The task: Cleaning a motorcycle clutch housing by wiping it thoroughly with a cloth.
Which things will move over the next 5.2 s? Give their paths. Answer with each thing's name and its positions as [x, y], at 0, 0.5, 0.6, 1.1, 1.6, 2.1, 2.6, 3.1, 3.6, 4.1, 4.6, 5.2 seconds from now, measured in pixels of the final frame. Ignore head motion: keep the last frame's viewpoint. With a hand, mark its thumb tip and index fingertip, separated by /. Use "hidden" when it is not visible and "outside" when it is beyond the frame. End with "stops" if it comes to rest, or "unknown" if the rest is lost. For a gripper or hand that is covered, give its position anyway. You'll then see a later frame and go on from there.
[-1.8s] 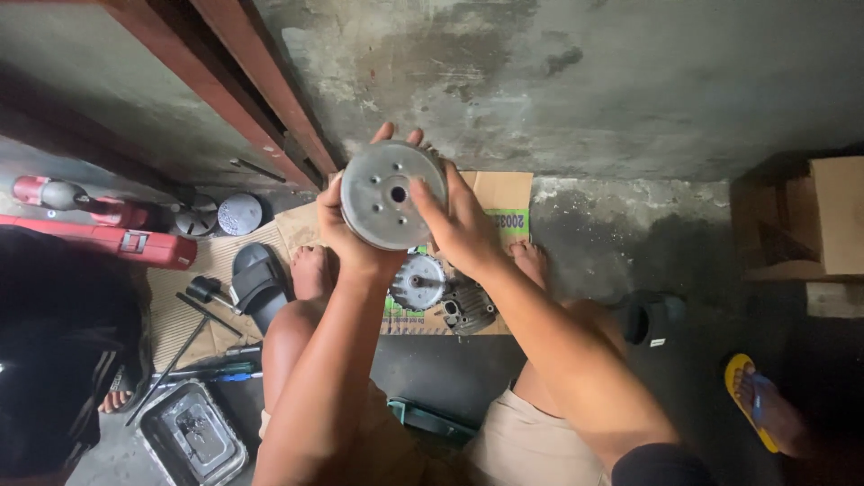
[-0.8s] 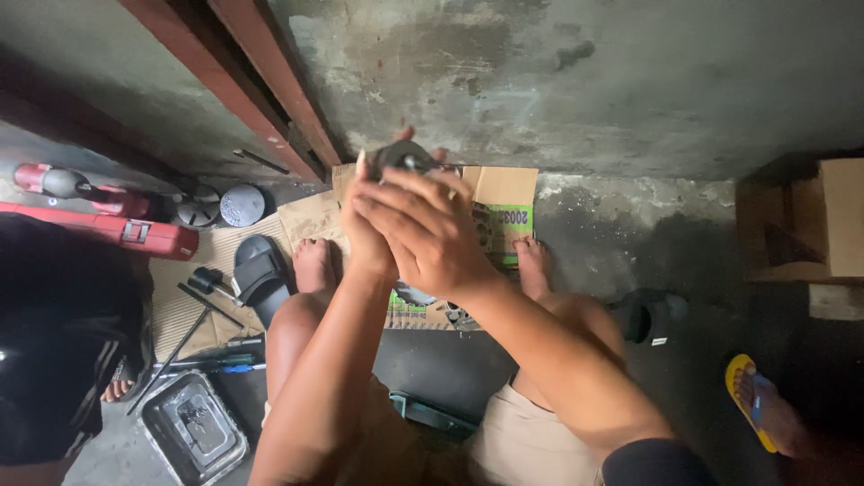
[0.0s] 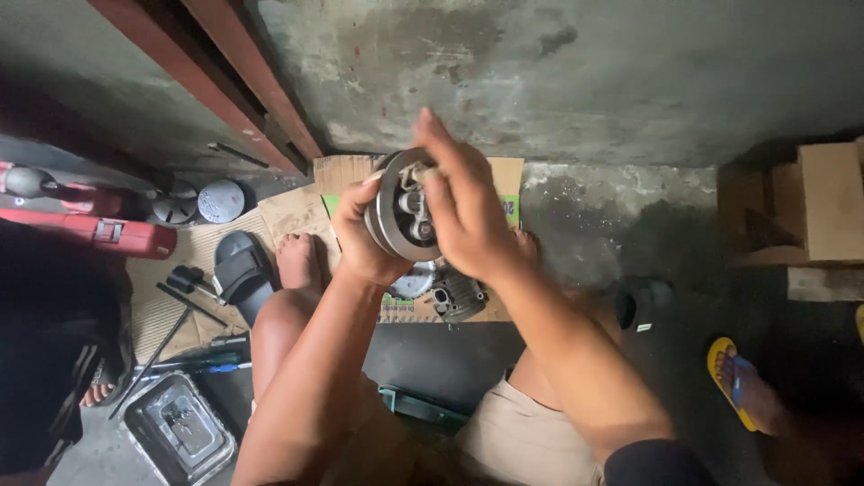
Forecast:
round metal clutch hub assembly: [410, 205] [388, 195] [394, 200] [367, 191] [397, 202] [354, 186] [353, 188] [335, 176] [346, 170] [380, 189] [379, 188] [345, 173]
small dirty beige cloth: [420, 177] [454, 143] [460, 144] [414, 176] [401, 165] [400, 169] [392, 168] [387, 178] [366, 187] [389, 178] [410, 148] [361, 210]
left hand: [376, 180]/[413, 165] [328, 175]/[406, 114] [343, 177]/[414, 119] [304, 182]/[377, 108] [353, 182]/[413, 121] [296, 174]/[363, 106] [291, 169]/[365, 111] [274, 164]/[331, 121] [291, 162]/[334, 113] [365, 176]/[361, 112] [321, 178]/[379, 120] [287, 162]/[330, 111]
right hand: [430, 173]/[424, 122] [475, 145]/[473, 92] [482, 146]/[481, 88] [428, 184]/[414, 130] [430, 157]/[417, 155] [414, 181]/[408, 175] [410, 175]/[397, 160] [389, 197]/[386, 181] [372, 205]/[364, 195] [397, 166]/[387, 164] [427, 142]/[418, 149] [374, 220]/[379, 222]

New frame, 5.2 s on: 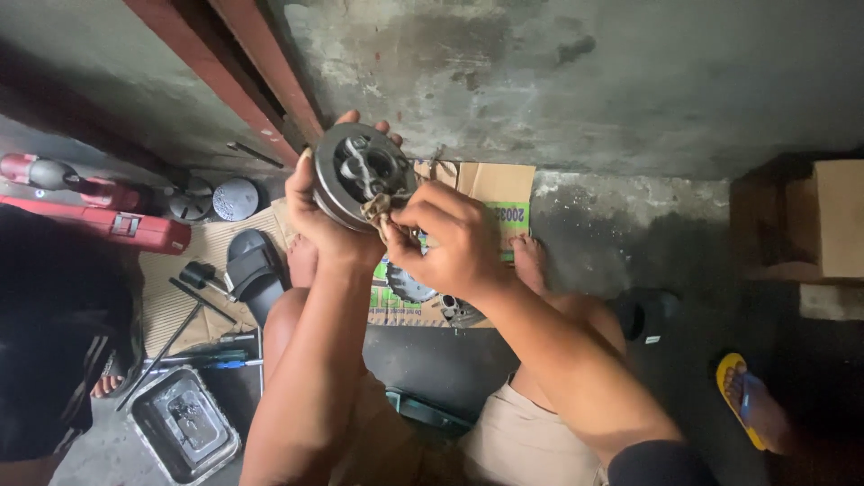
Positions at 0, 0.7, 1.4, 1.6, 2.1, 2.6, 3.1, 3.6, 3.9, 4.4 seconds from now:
round metal clutch hub assembly: [362, 175] [397, 198] [401, 203] [415, 211] [396, 180] [435, 219] [416, 203] [360, 178] [362, 177] [375, 178]
small dirty beige cloth: [378, 212] [384, 170] [392, 170] [405, 161] [374, 213] [425, 158] [438, 154] [407, 180] [368, 229] [368, 227]
left hand: [306, 163]/[349, 115] [362, 166]/[400, 135] [358, 156]/[411, 138] [377, 150]/[442, 162] [343, 156]/[412, 148] [399, 161]/[444, 162] [371, 159]/[406, 150] [301, 159]/[352, 124] [306, 159]/[354, 133] [329, 161]/[370, 134]
right hand: [391, 222]/[395, 224] [401, 186]/[398, 173] [411, 179]/[404, 177] [421, 167]/[420, 165] [387, 214]/[382, 204] [442, 147]/[438, 155] [454, 146]/[445, 167] [417, 188]/[421, 198] [380, 230]/[383, 227] [378, 220]/[375, 215]

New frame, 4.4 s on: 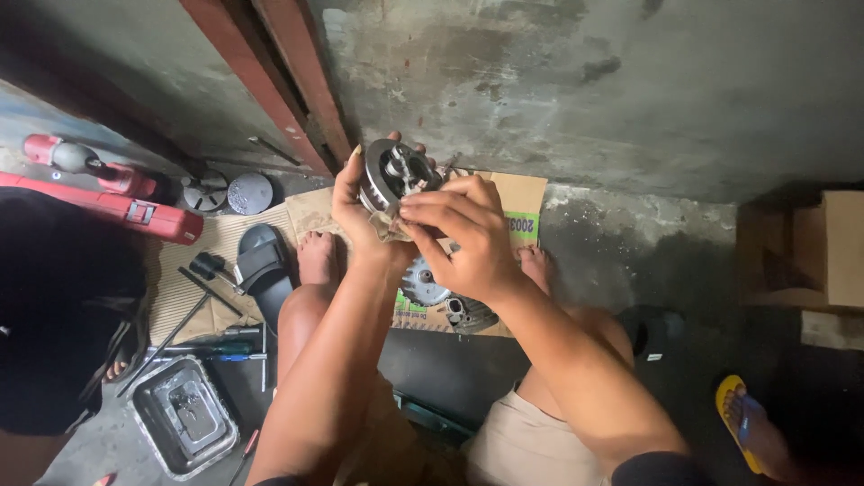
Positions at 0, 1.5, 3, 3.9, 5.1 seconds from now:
round metal clutch hub assembly: [397, 180] [423, 188] [373, 178] [404, 174] [394, 182]
small dirty beige cloth: [393, 227] [406, 218] [421, 194] [390, 202] [453, 170]
left hand: [355, 160]/[395, 136] [375, 153]/[447, 162] [317, 163]/[362, 135] [357, 175]/[391, 144] [336, 159]/[407, 114]
right hand: [403, 220]/[401, 215] [417, 215]/[417, 214] [426, 201]/[422, 209] [406, 203]/[406, 186] [470, 181]/[468, 186]

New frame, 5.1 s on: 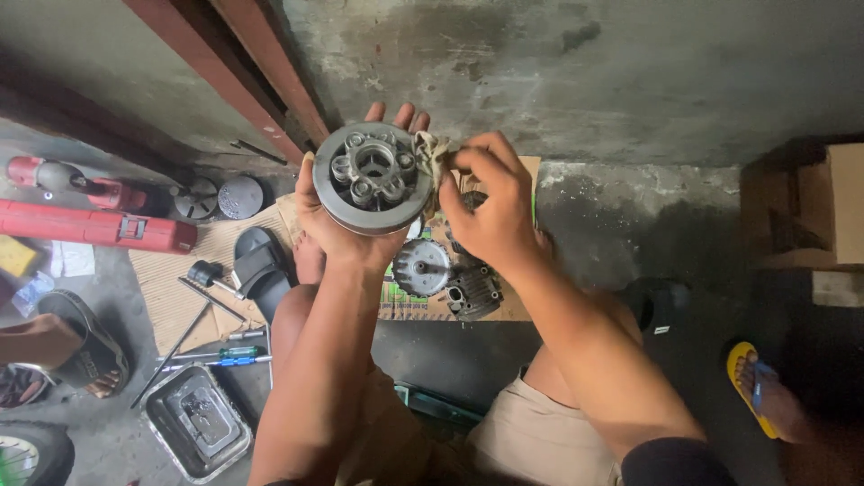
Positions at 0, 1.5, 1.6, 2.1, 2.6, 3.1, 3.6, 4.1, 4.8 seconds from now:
round metal clutch hub assembly: [373, 177] [355, 185] stops
small dirty beige cloth: [431, 159] [445, 150] [446, 155] [392, 223] [408, 205] [384, 225] [374, 231] [411, 189] [384, 233]
left hand: [308, 158]/[380, 104] [286, 167]/[369, 97] [279, 168]/[361, 93] [280, 167]/[352, 97] [285, 168]/[352, 99] [282, 171]/[351, 99] [287, 165]/[353, 93] [284, 168]/[353, 98] [282, 174]/[352, 100]
right hand: [449, 169]/[448, 174] [467, 161]/[461, 152] [470, 160]/[467, 153] [400, 217]/[398, 214] [416, 194]/[416, 197] [395, 225]/[398, 227] [390, 232]/[391, 228] [415, 194]/[415, 203] [393, 230]/[393, 230]

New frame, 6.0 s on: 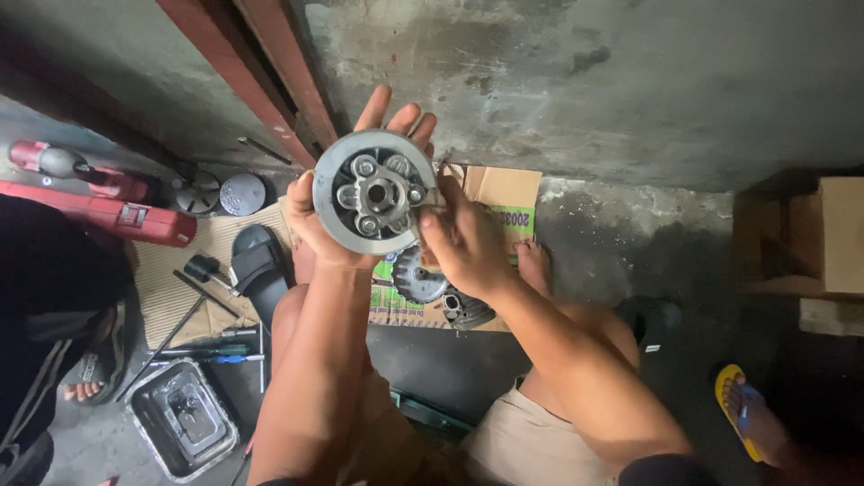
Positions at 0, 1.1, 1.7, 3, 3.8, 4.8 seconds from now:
round metal clutch hub assembly: [375, 192] [430, 188] [430, 151] [434, 164] [433, 173] [386, 154]
small dirty beige cloth: [428, 223] [484, 195] [482, 174] [484, 172] [483, 183] [446, 186]
left hand: [311, 178]/[384, 94] [370, 156]/[408, 126] [368, 167]/[391, 138] [363, 170]/[396, 155] [374, 158]/[408, 163] [324, 147]/[363, 137]
right hand: [426, 218]/[418, 198] [477, 147]/[448, 189] [489, 156]/[473, 191] [488, 152]/[471, 175] [484, 149]/[471, 207] [462, 178]/[452, 133]

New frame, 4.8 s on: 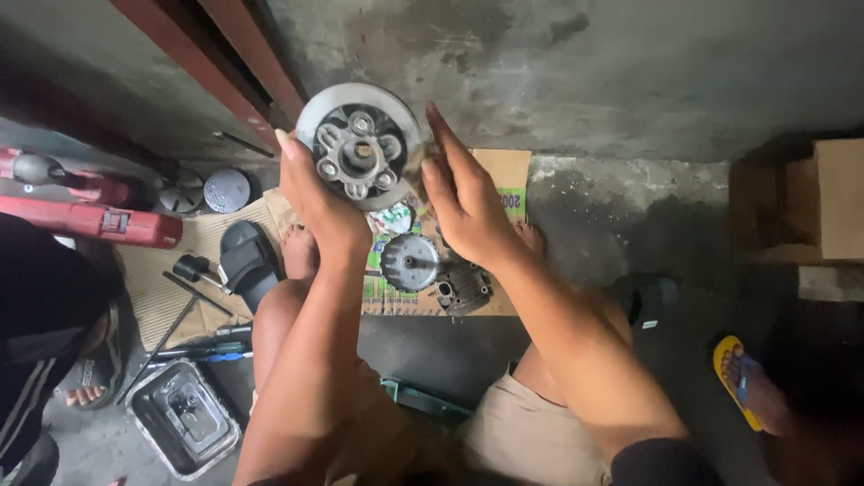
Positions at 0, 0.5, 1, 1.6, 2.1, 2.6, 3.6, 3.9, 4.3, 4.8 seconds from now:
round metal clutch hub assembly: [358, 146] [429, 208] [425, 161] [423, 186] [414, 188] [421, 189] [407, 184] [397, 176] [407, 183] [414, 191]
small dirty beige cloth: [423, 175] [434, 155] [472, 134] [461, 151] [453, 158] [445, 151] [445, 152] [471, 168] [454, 153] [461, 162]
left hand: [290, 143]/[333, 129] [403, 166]/[414, 176] [381, 130]/[372, 126] [380, 160]/[409, 164] [370, 153]/[393, 176] [374, 157]/[391, 182] [356, 152]/[371, 179] [339, 148]/[362, 176] [365, 153]/[380, 179] [373, 146]/[380, 181]
right hand: [438, 167]/[425, 120] [441, 144]/[427, 140] [471, 135]/[457, 111] [459, 159]/[462, 164] [454, 164]/[461, 179] [451, 145]/[461, 175] [446, 164]/[430, 155] [467, 135]/[438, 153] [450, 157]/[430, 121] [453, 179]/[437, 145]

